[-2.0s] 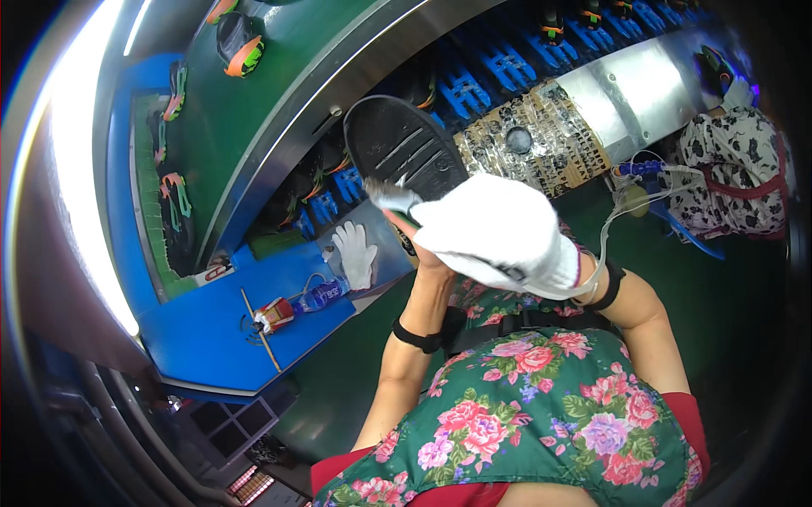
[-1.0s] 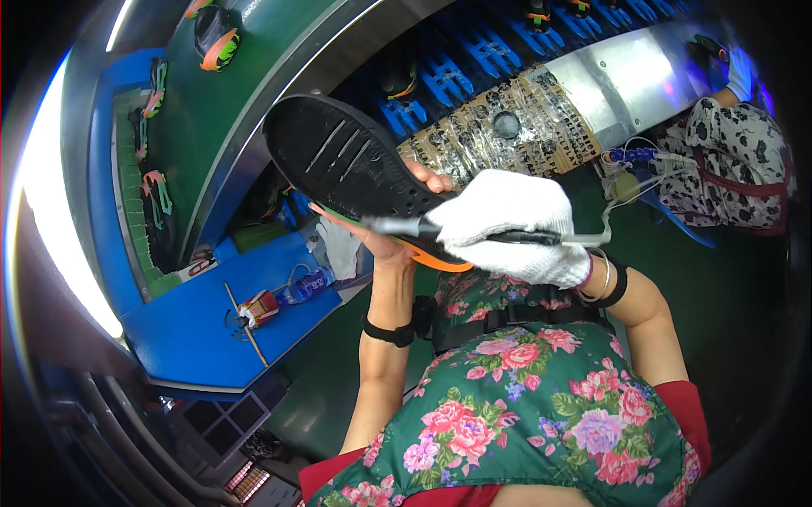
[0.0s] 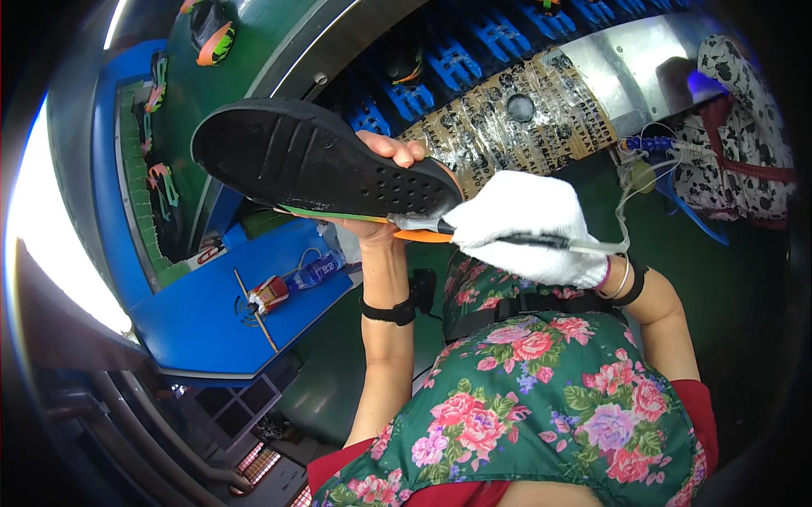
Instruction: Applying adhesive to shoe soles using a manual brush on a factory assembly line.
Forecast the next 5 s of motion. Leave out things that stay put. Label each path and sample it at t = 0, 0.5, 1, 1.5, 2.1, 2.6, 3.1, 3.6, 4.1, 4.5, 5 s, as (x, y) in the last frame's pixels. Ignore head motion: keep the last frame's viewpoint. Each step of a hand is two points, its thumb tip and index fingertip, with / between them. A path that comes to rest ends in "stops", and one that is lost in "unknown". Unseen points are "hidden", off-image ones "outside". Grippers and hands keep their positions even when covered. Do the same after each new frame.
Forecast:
glue brush with feed tube: (472, 232) (473, 217) (459, 201) (489, 191) (512, 239) (495, 256) (519, 236) (501, 232) (515, 183) (530, 213) (465, 159)
black sole with orange-green trim: (327, 169) (311, 161) (323, 148) (336, 144) (346, 149) (351, 144) (381, 133) (436, 131) (433, 151) (436, 161) (432, 174)
left hand: (292, 211)/(376, 148) (285, 216)/(364, 135) (282, 212)/(370, 118) (290, 211)/(388, 114) (286, 221)/(416, 133) (297, 209)/(423, 127) (295, 190)/(430, 113) (334, 144)/(455, 107) (383, 144)/(442, 131) (410, 186)/(445, 161) (383, 186)/(442, 144)
right hand: (474, 242)/(469, 235) (474, 228)/(471, 218) (475, 216)/(467, 199) (514, 201)/(496, 181) (518, 259)/(513, 245) (513, 269)/(508, 259) (523, 251)/(519, 227) (503, 254)/(486, 249) (509, 200)/(506, 181) (498, 231)/(491, 219) (482, 189)/(460, 166)

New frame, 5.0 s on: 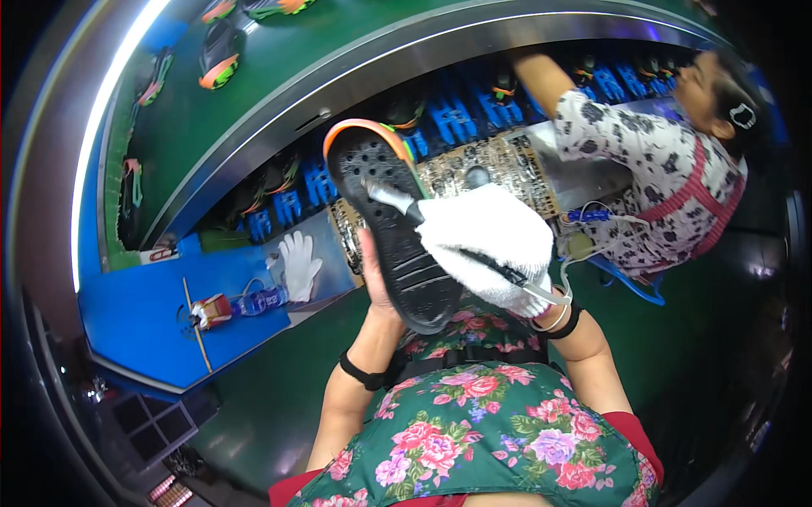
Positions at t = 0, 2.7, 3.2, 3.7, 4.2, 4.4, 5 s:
glue brush with feed tube: (438, 224) (416, 303) (458, 195) (457, 206) (432, 219) (444, 215) (398, 227)
black sole with orange-green trim: (396, 228) (371, 189) (402, 214) (206, 228) hidden hidden hidden
left hand: (350, 232)/(409, 203) (316, 204)/(380, 193) (364, 208)/(419, 197) (176, 287)/(219, 208) (219, 94)/(202, 92) (214, 91)/(205, 97) (334, 230)/(353, 217)
right hand: (445, 250)/(434, 230) (422, 310)/(409, 300) (435, 208)/(428, 190) (476, 204)/(470, 188) (445, 213)/(440, 201) (457, 209)/(452, 198) (423, 234)/(409, 206)

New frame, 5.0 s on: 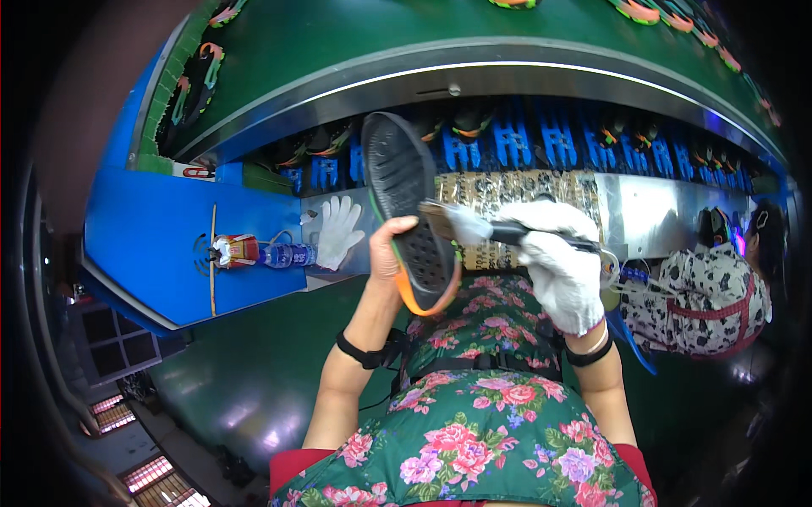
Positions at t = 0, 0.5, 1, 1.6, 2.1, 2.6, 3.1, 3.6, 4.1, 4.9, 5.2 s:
glue brush with feed tube: (505, 232) (530, 195) (504, 238) (508, 249) (516, 259) (520, 268) (526, 269) (529, 270) (534, 270) (560, 275) (543, 312)
black sole with orange-green trim: (410, 213) (480, 228) (476, 208) (452, 195) (456, 188) (438, 180) (436, 176) (433, 170) (450, 169) (479, 171) (510, 189)
left hand: (402, 215)/(424, 209) (414, 214)/(488, 195) (410, 211)/(481, 194) (410, 202)/(475, 184) (390, 191)/(502, 209) (358, 195)/(482, 184) (352, 197)/(484, 177) (353, 204)/(479, 176) (369, 199)/(497, 166) (383, 177)/(519, 168) (436, 145)/(533, 169)
right hand: (528, 246)/(523, 216) (527, 223)/(528, 200) (514, 257)/(510, 233) (513, 275)/(517, 249) (504, 284)/(502, 265) (517, 281)/(522, 267) (523, 280)/(529, 270) (526, 283)/(530, 273) (532, 279)/(534, 262) (562, 282)/(563, 269) (538, 317)/(540, 305)

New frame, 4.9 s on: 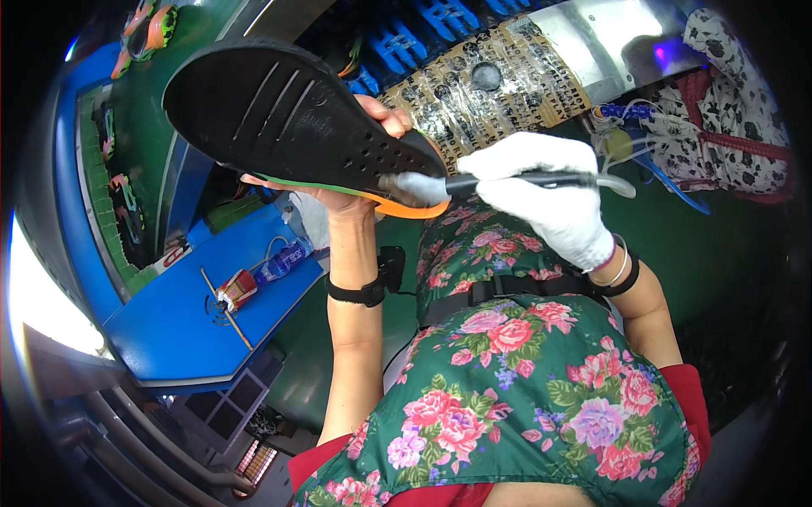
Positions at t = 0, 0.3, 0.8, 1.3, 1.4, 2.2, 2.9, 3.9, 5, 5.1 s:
glue brush with feed tube: (480, 184) (478, 242) (466, 228) (475, 113) (473, 123) (415, 133) (389, 193) (410, 191) (397, 222) (396, 236)
black sole with orange-green trim: (311, 129) (368, 115) (426, 129) (407, 122) (405, 117) (404, 139) (328, 126) (302, 144) (333, 121) (320, 119)
left hand: (240, 204)/(345, 94) (255, 144)/(386, 71) (364, 97)/(447, 111) (372, 118)/(413, 94) (385, 128)/(422, 108) (358, 165)/(425, 118) (294, 169)/(361, 88) (260, 180)/(327, 89) (266, 150)/(336, 90) (260, 156)/(332, 88)
right hand: (489, 192)/(480, 175) (476, 250)/(465, 237) (477, 247)/(451, 250) (473, 126)/(458, 102) (472, 135)/(457, 115) (432, 189)/(378, 160) (414, 200)/(391, 190) (416, 210)/(407, 195) (419, 243)/(393, 239) (410, 248)/(389, 245)

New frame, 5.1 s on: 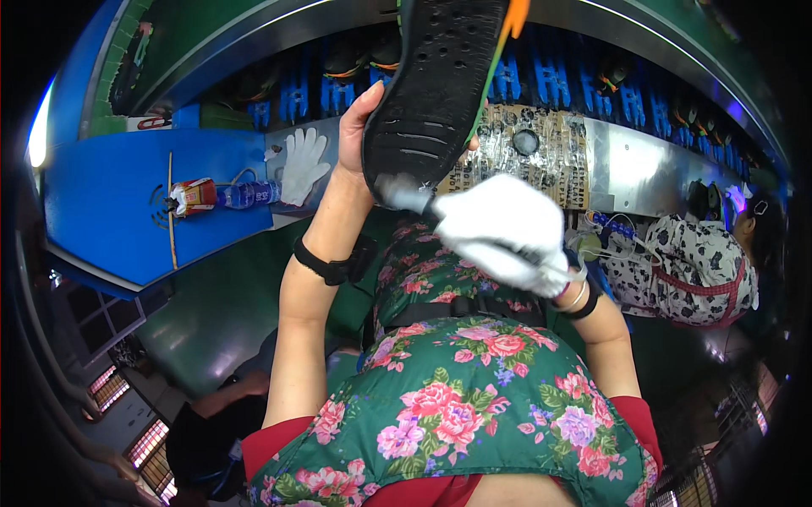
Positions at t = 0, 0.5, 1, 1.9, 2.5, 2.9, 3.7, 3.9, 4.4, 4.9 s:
glue brush with feed tube: (457, 223) (469, 189) (548, 146) (544, 172) (557, 155) (570, 119) (543, 149) (536, 144) (549, 157) (539, 182)
black sole with orange-green trim: (434, 91) (414, 90) (241, 76) hidden hidden hidden hidden hidden hidden hidden
black sole with orange-green trim: hidden hidden hidden (282, 26) (465, 135) (505, 145) (464, 118) (468, 110) (478, 90) (451, 77)
left hand: (362, 78)/(456, 76) (356, 85)/(447, 70) (154, 141)/(264, 29) (240, 27)/(240, 21) (431, 143)/(485, 127) (444, 125)/(513, 117) (433, 125)/(490, 127) (431, 115)/(503, 127) (401, 84)/(525, 115) (381, 74)/(497, 75)
right hand: (457, 239)/(452, 227) (469, 200)/(463, 180) (562, 156)/(563, 139) (560, 176)/(555, 158) (563, 172)/(567, 139) (552, 165)/(561, 121) (536, 182)/(540, 148) (527, 182)/(529, 148) (538, 182)/(547, 153) (536, 206)/(542, 183)

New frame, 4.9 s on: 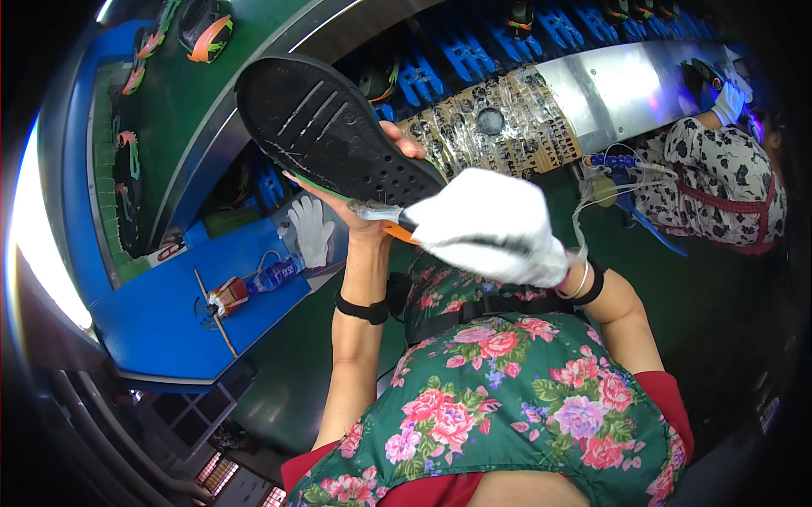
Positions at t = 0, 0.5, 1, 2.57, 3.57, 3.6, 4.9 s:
glue brush with feed tube: (429, 227) (442, 239) (453, 237) (494, 233) (487, 234) (487, 235) (482, 254)
black sole with orange-green trim: (337, 146) (327, 158) (316, 165) (335, 143) (360, 121) (363, 118) (444, 158)
left hand: (285, 178)/(376, 115) (268, 206)/(365, 128) (269, 229)/(361, 142) (271, 198)/(401, 132) (266, 173)/(405, 97) (266, 174)/(406, 96) (401, 110)/(445, 126)
right hand: (440, 246)/(424, 234) (449, 252)/(447, 249) (458, 247)/(455, 239) (497, 243)/(500, 237) (491, 246)/(490, 235) (489, 249)/(487, 238) (481, 267)/(470, 269)

